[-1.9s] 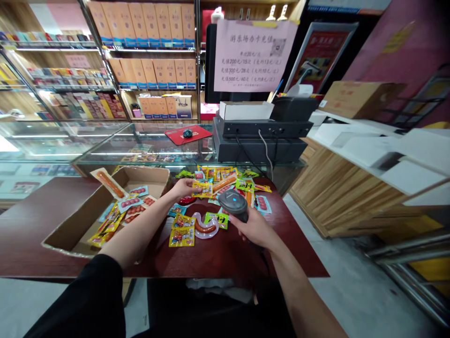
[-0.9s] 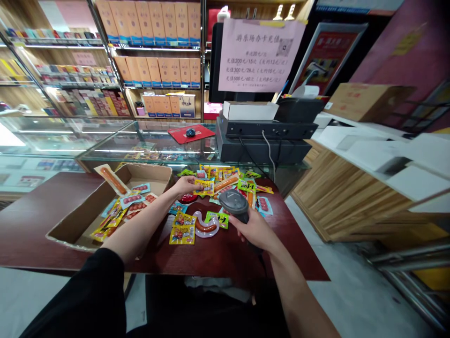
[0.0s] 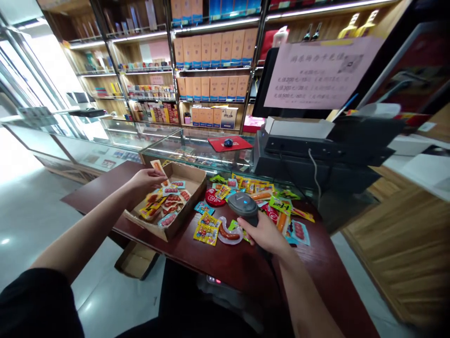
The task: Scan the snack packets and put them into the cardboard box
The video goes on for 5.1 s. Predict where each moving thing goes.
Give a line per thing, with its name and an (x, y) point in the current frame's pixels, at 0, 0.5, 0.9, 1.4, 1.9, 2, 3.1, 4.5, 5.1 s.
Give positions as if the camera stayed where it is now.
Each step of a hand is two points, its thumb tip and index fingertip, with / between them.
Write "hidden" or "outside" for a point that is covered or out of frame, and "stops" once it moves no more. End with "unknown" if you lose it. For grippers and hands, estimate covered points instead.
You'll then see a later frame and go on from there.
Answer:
gray handheld barcode scanner: (243, 207) (269, 219) (286, 231) (277, 229) (267, 230) (265, 230) (262, 220) (294, 239) (286, 238)
green snack packet: (240, 231) (240, 231) (240, 231) (239, 215) (243, 205) (242, 205) (227, 186) hidden hidden
left hand: (170, 180)/(165, 178) (236, 207)/(231, 202) unknown
right hand: (237, 220)/(243, 222) (259, 230)/(265, 232) (274, 241)/(279, 244) (267, 240)/(273, 244) (260, 242)/(265, 244) (258, 242)/(263, 243) (254, 233)/(259, 234) (284, 249)/(288, 251) (276, 247)/(281, 254)

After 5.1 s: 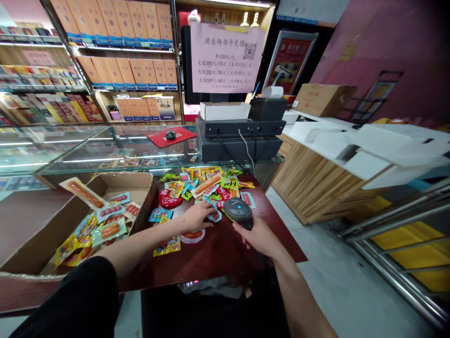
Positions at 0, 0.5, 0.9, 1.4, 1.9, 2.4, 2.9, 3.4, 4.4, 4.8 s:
gray handheld barcode scanner: (238, 212) (236, 214) (231, 213) (231, 213) (227, 208) (202, 206) (229, 206) (249, 213) (233, 214) (228, 213)
blue snack packet: (214, 215) (202, 196) (202, 196) (203, 197) (191, 189) (88, 226) stops
blue snack packet: hidden hidden hidden hidden (207, 204) (207, 204) (207, 204) (207, 204) (198, 204) (200, 195)
left hand: (212, 226)/(217, 216) (205, 200)/(200, 196) (203, 195)/(195, 189) (203, 197)/(195, 191) (190, 189)/(181, 184) (76, 208)/(71, 205) (174, 194)/(169, 190) (212, 207)/(210, 200) (195, 213)/(193, 203) (200, 198)/(196, 189)
right hand: (233, 224)/(238, 228) (231, 227)/(236, 228) (226, 226)/(232, 227) (226, 226)/(232, 227) (223, 222)/(228, 221) (198, 223)/(205, 220) (224, 220)/(230, 220) (243, 225)/(248, 228) (229, 227)/(234, 228) (224, 225)/(228, 225)

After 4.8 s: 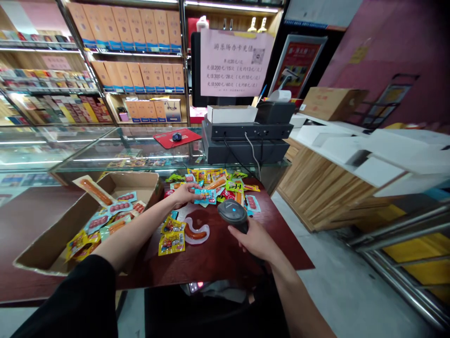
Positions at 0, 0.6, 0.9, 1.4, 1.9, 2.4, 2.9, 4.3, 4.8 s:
gray handheld barcode scanner: (233, 215) (235, 214) (236, 213) (207, 207) (231, 209) (271, 216) (290, 223) (222, 231) (208, 224)
blue snack packet: (205, 196) (206, 198) (200, 188) (115, 225) (115, 225) (115, 225) (115, 225) (115, 225) hidden
green snack packet: (235, 185) (235, 185) (235, 185) (235, 185) (235, 185) (235, 185) hidden (193, 210) (157, 204)
left hand: (206, 199)/(201, 191) (206, 202)/(202, 193) (202, 194)/(196, 185) (93, 200)/(88, 194) (165, 194)/(161, 188) (228, 197)/(227, 193) (241, 191)/(244, 186) (191, 210)/(186, 206) (153, 204)/(147, 204)
right hand: (229, 228)/(234, 227) (230, 227)/(235, 227) (231, 227)/(235, 226) (204, 224)/(210, 223) (226, 223)/(232, 222) (265, 227)/(266, 225) (284, 234)/(285, 232) (218, 248)/(223, 246) (203, 242)/(209, 240)

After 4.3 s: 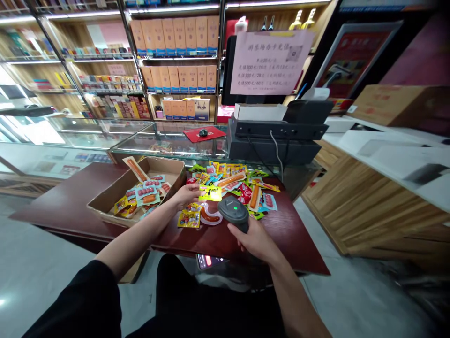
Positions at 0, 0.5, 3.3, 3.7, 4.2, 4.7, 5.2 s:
gray handheld barcode scanner: (234, 213) (222, 205) (241, 199) (232, 199) (232, 198) (211, 191) (212, 190)
green snack packet: (210, 193) (182, 183) hidden hidden hidden hidden hidden
long yellow snack packet: (255, 197) (255, 197) (201, 182) (198, 182) (198, 182) (144, 168) (141, 194)
left hand: (209, 193)/(204, 190) (179, 182)/(174, 181) (197, 179)/(194, 180) (187, 179)/(184, 179) (187, 179)/(184, 179) (135, 169)/(133, 169) (135, 163)/(131, 164)
right hand: (229, 226)/(234, 226) (216, 218)/(222, 219) (236, 210)/(241, 211) (227, 211)/(232, 210) (227, 210)/(231, 209) (206, 203)/(210, 202) (208, 202)/(212, 202)

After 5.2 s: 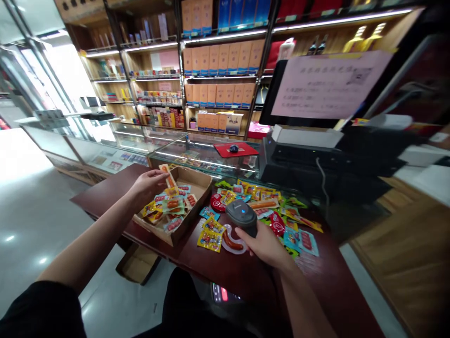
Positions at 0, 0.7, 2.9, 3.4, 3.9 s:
gray handheld barcode scanner: (242, 217) (348, 273) hidden hidden (260, 225)
blue snack packet: (292, 238) (292, 238) (226, 204) (233, 205) (231, 201)
left hand: (171, 175)/(167, 174) (301, 233)/(291, 226) (229, 201)/(223, 197) (234, 204)/(226, 199) (231, 199)/(223, 195)
right hand: (236, 229)/(240, 229) (335, 281)/(335, 281) unknown

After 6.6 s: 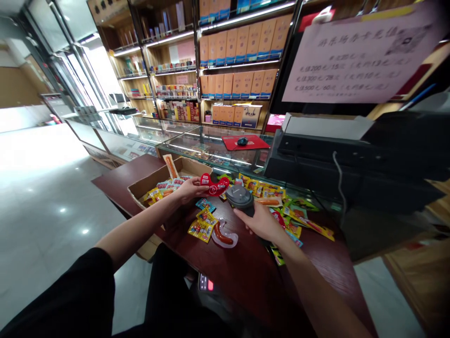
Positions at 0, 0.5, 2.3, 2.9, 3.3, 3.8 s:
gray handheld barcode scanner: (240, 199) (247, 197) hidden (232, 208) stops
red snack packet: (214, 185) (173, 175) hidden hidden hidden hidden
small yellow snack packet: hidden hidden (211, 190) (204, 196) (204, 197) (156, 203)
left hand: (211, 188)/(206, 183) (170, 173)/(166, 172) (211, 189)/(208, 187) (201, 197)/(201, 194) (201, 198)/(201, 194) (159, 184)/(157, 180)
right hand: (235, 210)/(238, 206) (239, 206)/(246, 211) unknown

